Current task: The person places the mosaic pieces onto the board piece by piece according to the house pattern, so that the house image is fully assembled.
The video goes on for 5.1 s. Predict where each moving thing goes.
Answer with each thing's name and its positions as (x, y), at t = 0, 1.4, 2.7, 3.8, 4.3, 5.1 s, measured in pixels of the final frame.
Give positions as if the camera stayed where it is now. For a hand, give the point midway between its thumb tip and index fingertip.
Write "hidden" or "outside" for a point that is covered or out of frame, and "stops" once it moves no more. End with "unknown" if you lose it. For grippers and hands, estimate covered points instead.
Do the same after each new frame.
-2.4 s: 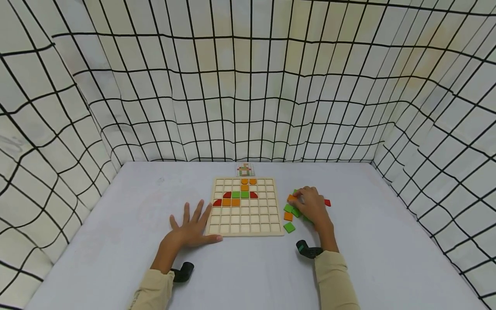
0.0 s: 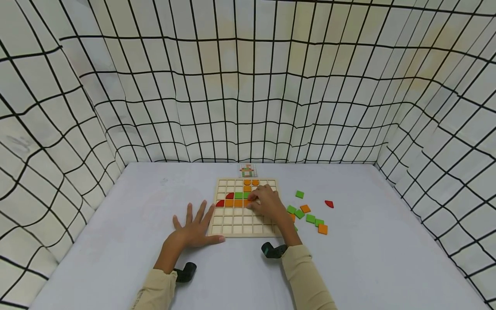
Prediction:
orange square tile: (305, 209) (305, 209) (305, 205) (281, 198) (261, 199) (257, 204)
right hand: (238, 202) (291, 201) (294, 205) (271, 198) (250, 200) (246, 203)

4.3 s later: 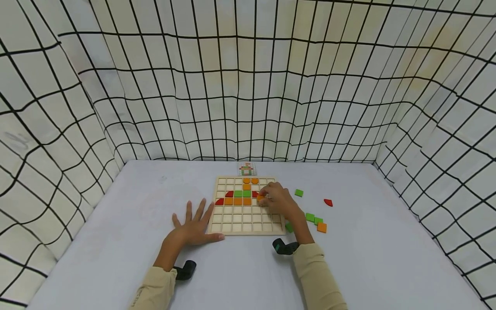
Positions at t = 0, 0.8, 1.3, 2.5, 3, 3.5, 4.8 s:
red quarter-circle tile: (329, 202) (329, 202) (329, 202) (329, 202) (329, 202) (332, 201) (310, 195)
right hand: (250, 198) (245, 201) (245, 200) (296, 191) (321, 198) (319, 200) (298, 195)

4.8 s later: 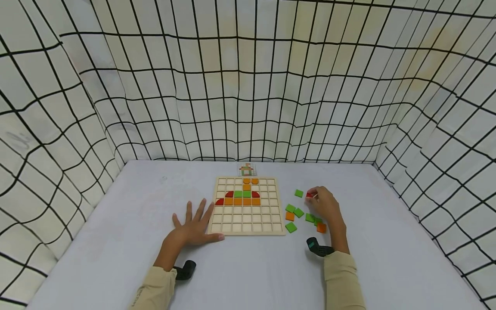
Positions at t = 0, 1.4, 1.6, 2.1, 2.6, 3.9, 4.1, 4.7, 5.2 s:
red quarter-circle tile: (310, 195) (266, 199) stops
right hand: (298, 196) (252, 200) (252, 199) (252, 201) (253, 201) (285, 190) (291, 192) (289, 195) (288, 195)

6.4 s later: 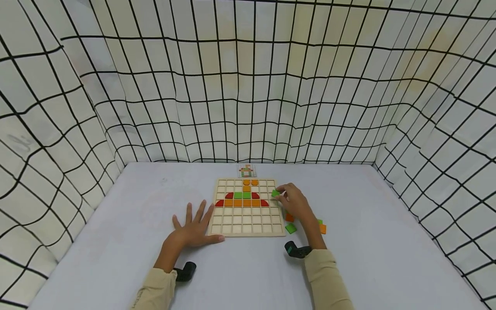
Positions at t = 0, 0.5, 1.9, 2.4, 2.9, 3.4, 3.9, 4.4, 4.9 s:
green square tile: (276, 194) (256, 200) (228, 210) stops
right hand: (266, 193) (246, 200) (219, 210) (219, 210) (219, 210) (227, 204) (250, 198) (271, 201) (278, 207)

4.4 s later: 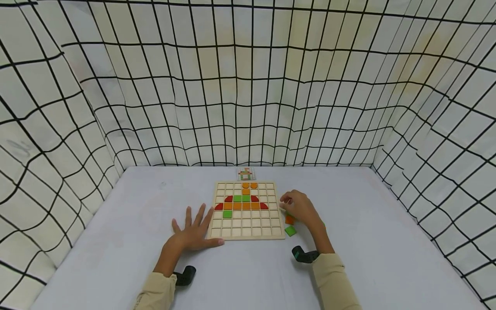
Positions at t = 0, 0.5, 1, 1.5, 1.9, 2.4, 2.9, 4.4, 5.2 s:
green square tile: (289, 212) (289, 212) (290, 208) (290, 208) (289, 208) (288, 209) (269, 208) (255, 213) (256, 214)
right hand: (270, 203) (277, 209) (279, 208) (278, 208) (277, 209) (276, 208) (257, 210) (245, 213) (248, 212)

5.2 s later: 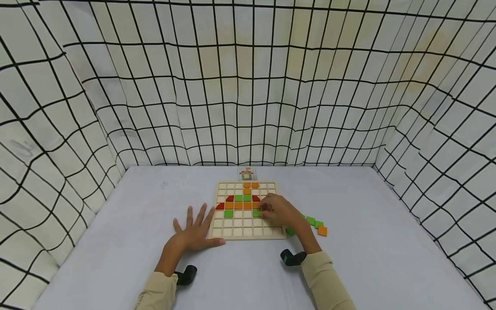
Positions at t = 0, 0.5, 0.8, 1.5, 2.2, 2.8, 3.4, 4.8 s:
green square tile: hidden hidden hidden (300, 213) (298, 210) (286, 207) (253, 213) (228, 222)
right hand: (249, 211) (262, 206) (273, 207) (289, 212) (288, 211) (274, 208) (243, 214) (219, 222)

